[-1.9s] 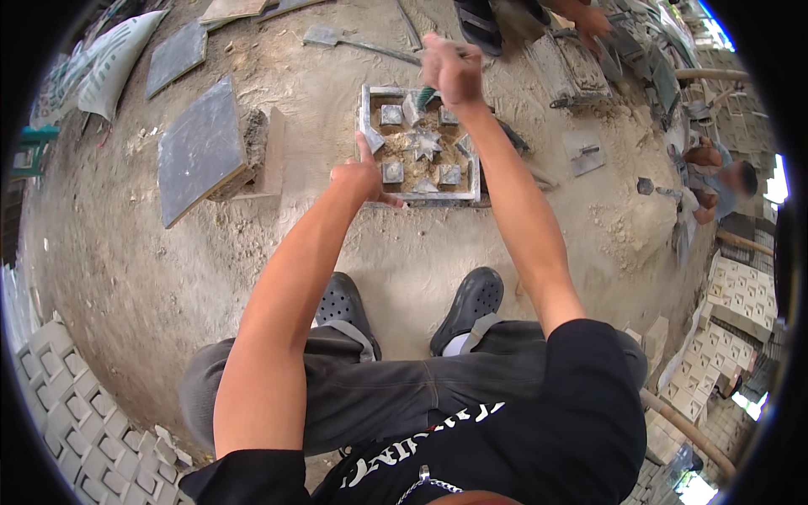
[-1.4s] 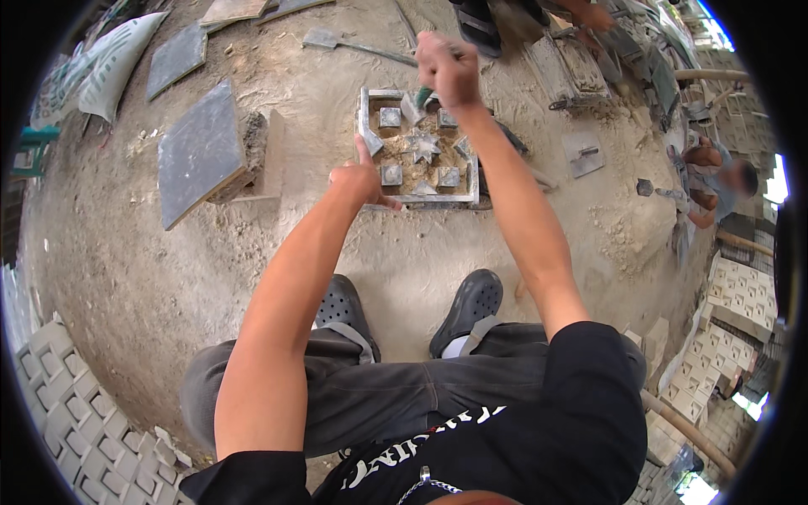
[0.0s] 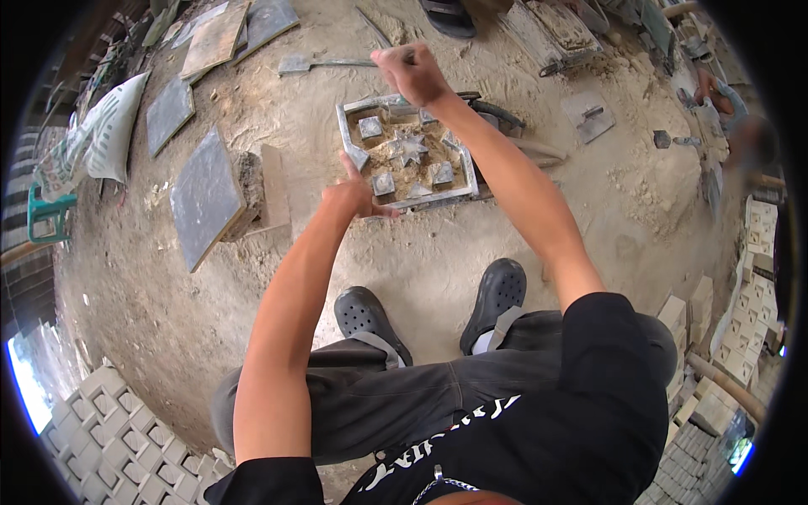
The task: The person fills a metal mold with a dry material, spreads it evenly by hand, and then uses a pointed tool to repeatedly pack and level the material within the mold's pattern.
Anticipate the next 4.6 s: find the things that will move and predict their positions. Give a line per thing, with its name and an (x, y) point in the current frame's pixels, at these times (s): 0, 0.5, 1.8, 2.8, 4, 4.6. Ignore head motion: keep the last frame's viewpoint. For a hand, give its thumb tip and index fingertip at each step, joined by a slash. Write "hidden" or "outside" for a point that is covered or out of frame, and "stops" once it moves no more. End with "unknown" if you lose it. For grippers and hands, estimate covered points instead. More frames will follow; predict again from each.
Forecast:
metal tamping tool with green-wrapped handle: (407, 66) (409, 77) (434, 90) (434, 91) (468, 126) (444, 148)
right hand: (376, 54)/(399, 83) (387, 56)/(402, 86) (439, 48)/(431, 81) (439, 51)/(433, 81) (474, 71)/(482, 109) (442, 110)/(466, 134)

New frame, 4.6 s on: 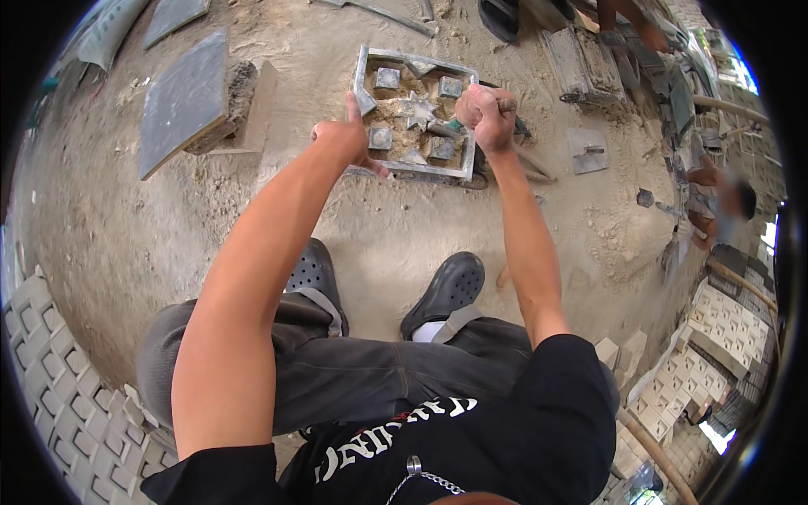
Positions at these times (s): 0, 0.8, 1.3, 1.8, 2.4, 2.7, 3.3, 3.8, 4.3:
metal tamping tool with green-wrapped handle: (460, 122) (495, 133) (455, 139) (438, 137) (447, 121) (446, 129) (450, 128) (424, 137) (412, 129)
right hand: (474, 86)/(486, 118) (561, 95)/(534, 129) (509, 100)/(482, 123) (474, 96)/(464, 133) (477, 74)/(483, 112) (477, 85)/(476, 123) (503, 77)/(491, 120) (468, 91)/(469, 139) (424, 83)/(438, 123)

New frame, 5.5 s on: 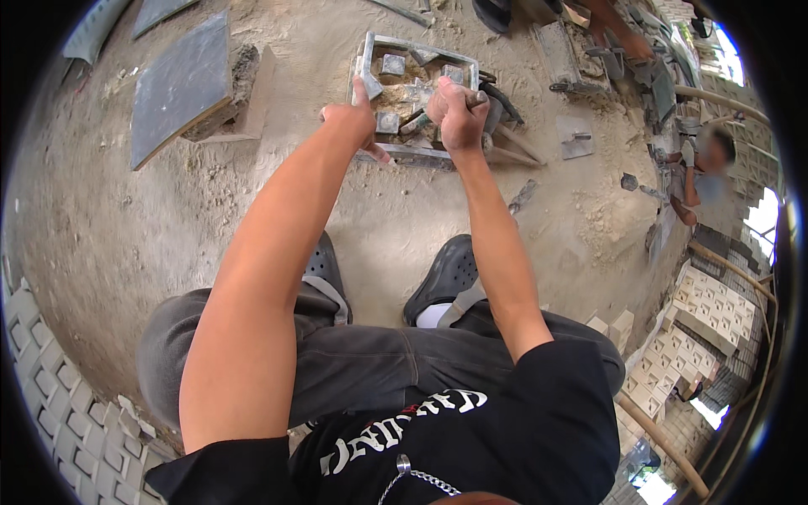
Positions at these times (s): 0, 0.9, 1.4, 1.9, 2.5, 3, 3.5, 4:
metal tamping tool with green-wrapped handle: (431, 115) (418, 106) (458, 107) (458, 100) (475, 126) (459, 117) (423, 99) (431, 103)
left hand: (384, 163)/(351, 82) (380, 162)/(346, 82) (385, 162)/(352, 81) (406, 149)/(345, 78) (418, 119)/(399, 71) (392, 138)/(367, 75) (391, 164)/(346, 84) (390, 163)/(350, 80)
right hand: (443, 77)/(452, 113) (426, 54)/(437, 96) (510, 67)/(485, 93) (509, 44)/(507, 95) (526, 82)/(503, 122) (497, 67)/(476, 105) (457, 40)/(460, 88) (457, 57)/(457, 103)

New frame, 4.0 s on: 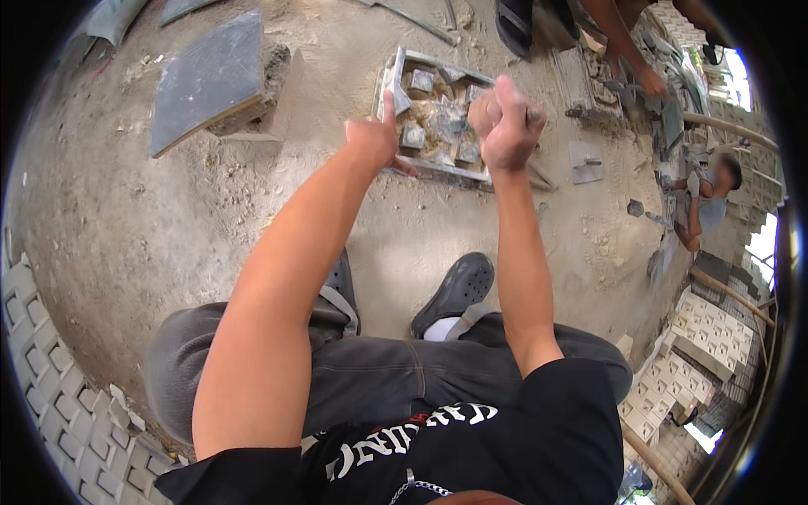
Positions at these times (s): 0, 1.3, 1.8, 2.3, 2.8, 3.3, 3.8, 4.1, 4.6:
metal tamping tool with green-wrapped handle: (468, 124) (442, 86) (439, 85) (451, 75) (476, 95) (452, 127) (459, 128) (452, 130) (448, 124)
right hand: (497, 83)/(492, 126) (461, 29)/(455, 66) (471, 31)/(477, 73) (478, 17)/(488, 63) (534, 47)/(518, 92) (473, 91)/(475, 126) (486, 90)/(485, 126) (481, 90)/(473, 124) (479, 82)/(472, 116)

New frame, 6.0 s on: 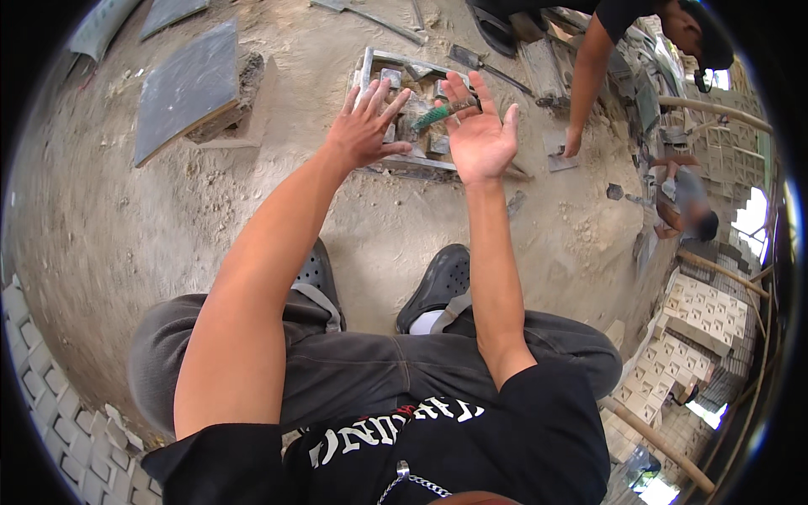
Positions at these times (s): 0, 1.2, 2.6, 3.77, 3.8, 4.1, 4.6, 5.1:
metal tamping tool with green-wrapped handle: (437, 114) (433, 110) (403, 90) (406, 90) (410, 90) (406, 94) (416, 88) (417, 83)
left hand: (408, 151)/(403, 87) (461, 113)/(445, 116) (398, 24)/(393, 70) (399, 21)/(392, 69) (406, 19)/(395, 68) (394, 22)/(389, 68) (406, 23)/(404, 62) (413, 20)/(411, 61)
right hand: (517, 102)/(473, 71) (568, 83)/(489, 43) (497, 131)/(476, 113) (471, 121)/(469, 112) (472, 122)/(469, 113) (470, 121)/(469, 113) (466, 121)/(466, 113) (460, 120)/(461, 112)

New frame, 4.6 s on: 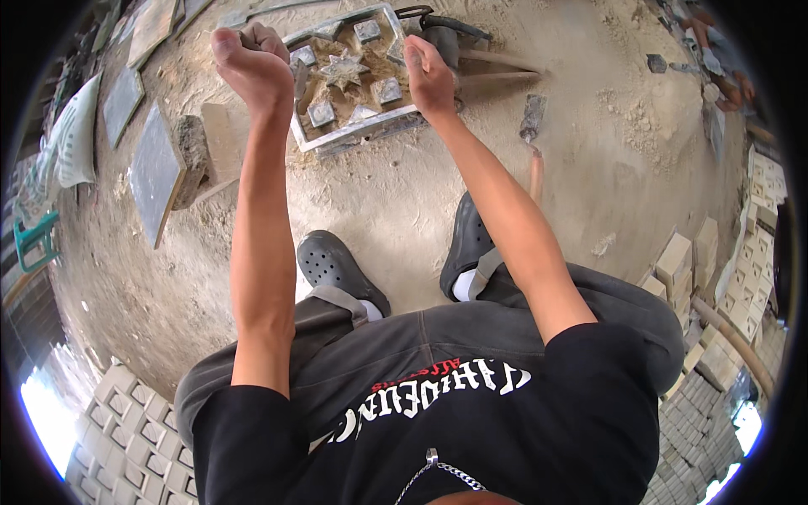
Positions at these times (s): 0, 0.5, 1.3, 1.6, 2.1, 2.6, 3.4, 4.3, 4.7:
metal tamping tool with green-wrapped handle: (288, 68) (291, 60) (289, 78) (280, 61) (290, 73) (285, 69) hidden (276, 56) (277, 69)
left hand: (219, 33)/(259, 56) (232, 20)/(271, 46) (241, 28)/(277, 68) (233, 17)/(270, 61) (251, 27)/(283, 68) (234, 27)/(277, 62) (220, 20)/(262, 47) (228, 10)/(271, 32) (246, 9)/(284, 43)

